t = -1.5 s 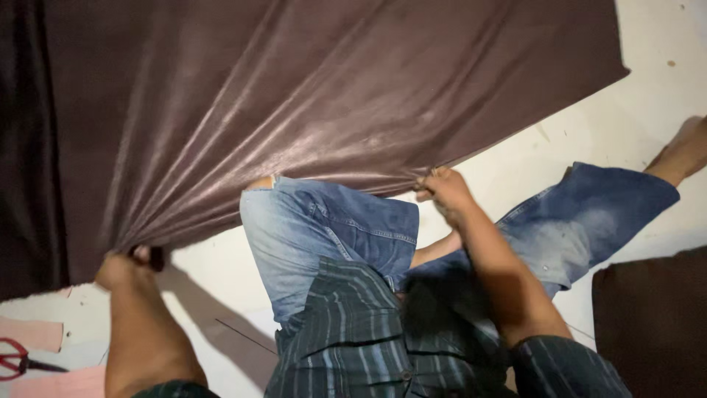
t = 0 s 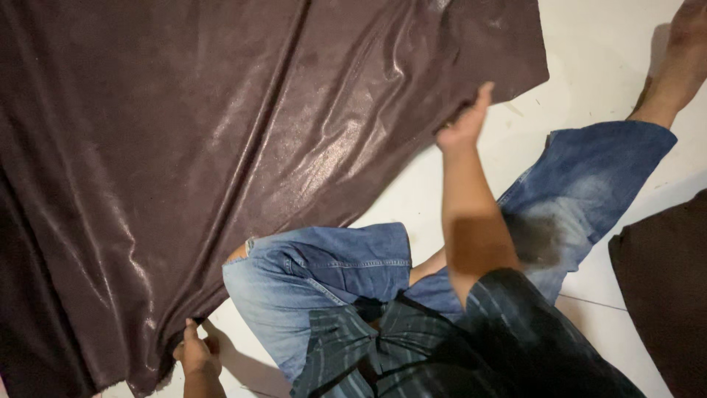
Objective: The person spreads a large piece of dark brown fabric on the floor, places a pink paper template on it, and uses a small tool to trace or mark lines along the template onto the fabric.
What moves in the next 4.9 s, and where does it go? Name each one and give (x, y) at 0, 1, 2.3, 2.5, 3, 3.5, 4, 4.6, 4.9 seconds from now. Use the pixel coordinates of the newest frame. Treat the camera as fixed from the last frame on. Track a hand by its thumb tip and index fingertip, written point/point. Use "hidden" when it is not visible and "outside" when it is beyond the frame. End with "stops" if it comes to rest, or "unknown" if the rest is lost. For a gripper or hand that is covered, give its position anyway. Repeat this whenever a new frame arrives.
large dark brown glossy fabric: (237, 144) (194, 167) (199, 171) (189, 168) (178, 169) (187, 181) (113, 195) (239, 189) (274, 174)
left hand: (187, 316)/(186, 334) (296, 177)/(290, 166) (375, 212)/(351, 173) (372, 172)/(366, 147) (369, 169)/(371, 157) (247, 270)/(205, 245) (94, 249)/(88, 247) (192, 374)/(194, 363) (149, 320)/(128, 334)
right hand: (493, 76)/(465, 82) (338, 156)/(333, 152) (421, 139)/(426, 137) (372, 168)/(373, 166) (401, 132)/(390, 135) (475, 120)/(476, 115) outside (636, 196)/(625, 197) (604, 156)/(596, 158)

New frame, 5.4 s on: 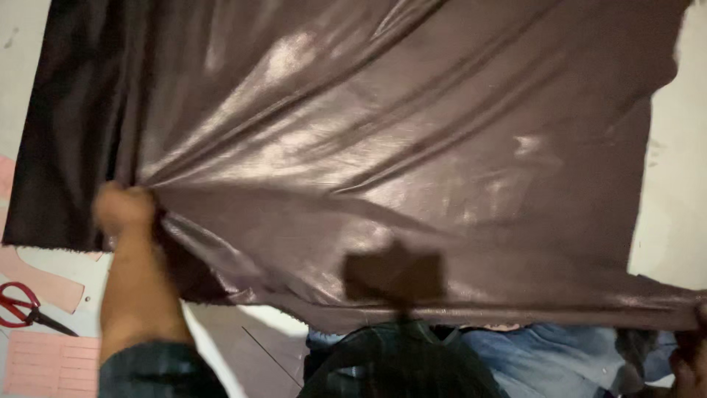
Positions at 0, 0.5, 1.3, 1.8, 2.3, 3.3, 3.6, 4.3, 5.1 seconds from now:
large dark brown glossy fabric: (348, 155) (343, 162) (375, 183) outside (432, 25) (380, 141) (377, 151) (398, 155) (402, 149)
left hand: (133, 181)/(121, 184) (220, 297)/(249, 309) (180, 277)/(179, 248) outside (70, 85)/(60, 59) (250, 193)/(238, 195) (246, 216)/(233, 215) (268, 234)/(257, 235) (256, 206)/(233, 210)
right hand: (690, 312)/(675, 307) (701, 350)/(686, 343) (685, 317)/(678, 317) unknown

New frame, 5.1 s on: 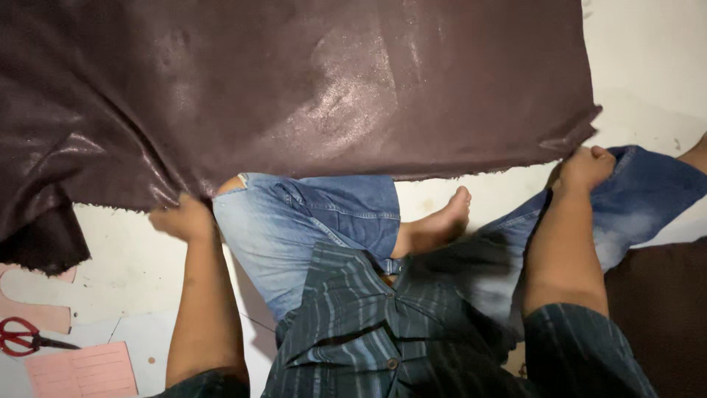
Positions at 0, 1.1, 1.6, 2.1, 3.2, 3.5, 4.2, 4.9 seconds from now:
large dark brown glossy fabric: (298, 88) (330, 87) (296, 86) (263, 86) (275, 98) (283, 88) (297, 68) (286, 92)
left hand: (183, 185)/(165, 195) (338, 46)/(328, 17) (185, 146)/(174, 154) (207, 178)/(218, 183) (197, 186)/(153, 204) (201, 174)/(166, 170) (206, 174)/(172, 176) (209, 177)/(175, 176)
right hand: (580, 140)/(598, 134) (415, 144)/(432, 112) (409, 146)/(426, 111) (410, 191)/(403, 159) (410, 180)/(395, 169) (407, 156)/(403, 141) outside (324, 27)/(314, 12)

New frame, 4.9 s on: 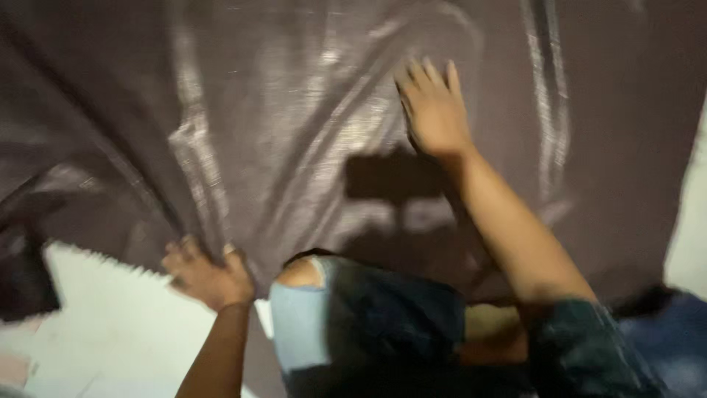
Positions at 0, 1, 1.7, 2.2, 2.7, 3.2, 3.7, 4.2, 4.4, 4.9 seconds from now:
large dark brown glossy fabric: (342, 133) (342, 133) (342, 133) (342, 133) (383, 159) (386, 229) stops
pink slotted paper template: outside outside outside (63, 389) (95, 353) (232, 224) (569, 250) (508, 220) (502, 226) (484, 235)
left hand: (230, 246)/(186, 235) (228, 249)/(184, 235) outside unknown
right hand: (414, 102)/(405, 79) (500, 196)/(508, 184) (478, 285)/(476, 263) (587, 262)/(591, 250) (640, 275)/(665, 278) (629, 266)/(648, 265) (565, 287)/(572, 270) (563, 266)/(573, 253) (566, 255)/(570, 250) (556, 242)/(563, 235)

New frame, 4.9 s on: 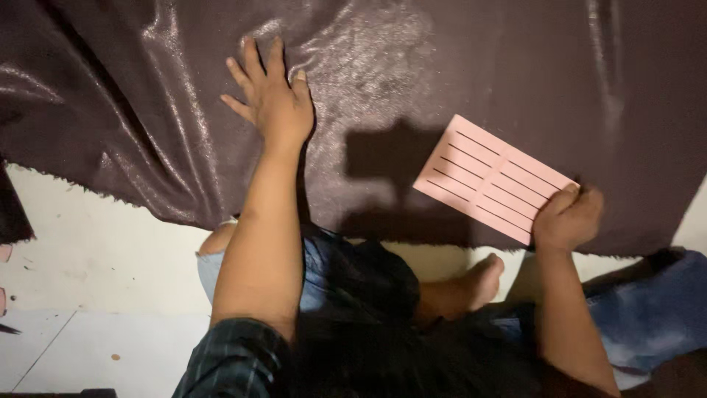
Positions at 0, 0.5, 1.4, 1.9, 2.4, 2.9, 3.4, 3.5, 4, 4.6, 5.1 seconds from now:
pink slotted paper template: (494, 180) (497, 186) (497, 186) (496, 198) (477, 201) (479, 208) stops
left hand: (301, 79)/(278, 42) (306, 59)/(307, 43) (324, 77)/(307, 57) (343, 113)/(327, 78) (335, 122)/(310, 91) (361, 140)/(338, 107) (398, 201)/(414, 163) (398, 200)/(414, 167) (396, 193)/(398, 178) (394, 229)/(404, 187) (397, 229)/(405, 191)
right hand: (574, 188)/(581, 182) (577, 196)/(586, 189) (576, 194)/(582, 189) (576, 193)/(576, 192) (555, 179)/(552, 172) (556, 185)/(553, 188) (553, 194)/(557, 190) (556, 203)/(564, 194) (551, 236)/(549, 232) (539, 239)/(538, 230) (541, 242)/(539, 234)

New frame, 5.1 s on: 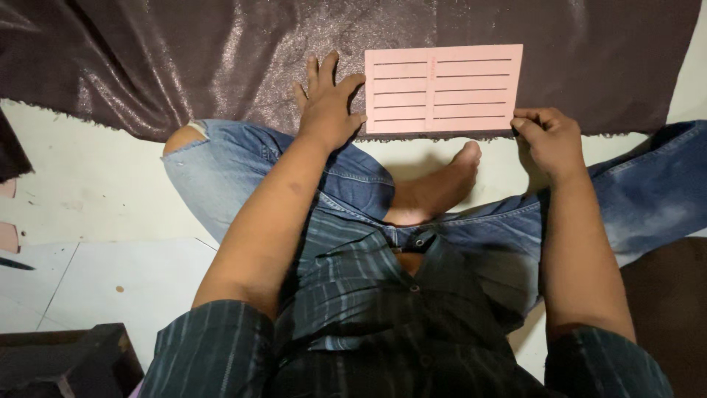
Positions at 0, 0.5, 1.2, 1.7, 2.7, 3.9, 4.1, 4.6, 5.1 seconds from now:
left hand: (363, 123)/(364, 80) (361, 120)/(361, 81) (361, 115)/(361, 83) (365, 121)/(361, 81) (402, 157)/(410, 135) (411, 166)/(410, 126) (407, 157)/(411, 123) (407, 160)/(416, 127) (408, 157)/(417, 126)
right hand: (517, 121)/(516, 116) (519, 122)/(516, 116) (518, 124)/(514, 117) (515, 122)/(515, 117) (517, 120)/(514, 118) (510, 119)/(516, 111) (511, 118)/(516, 111) (513, 122)/(515, 114) (529, 97)/(522, 97)

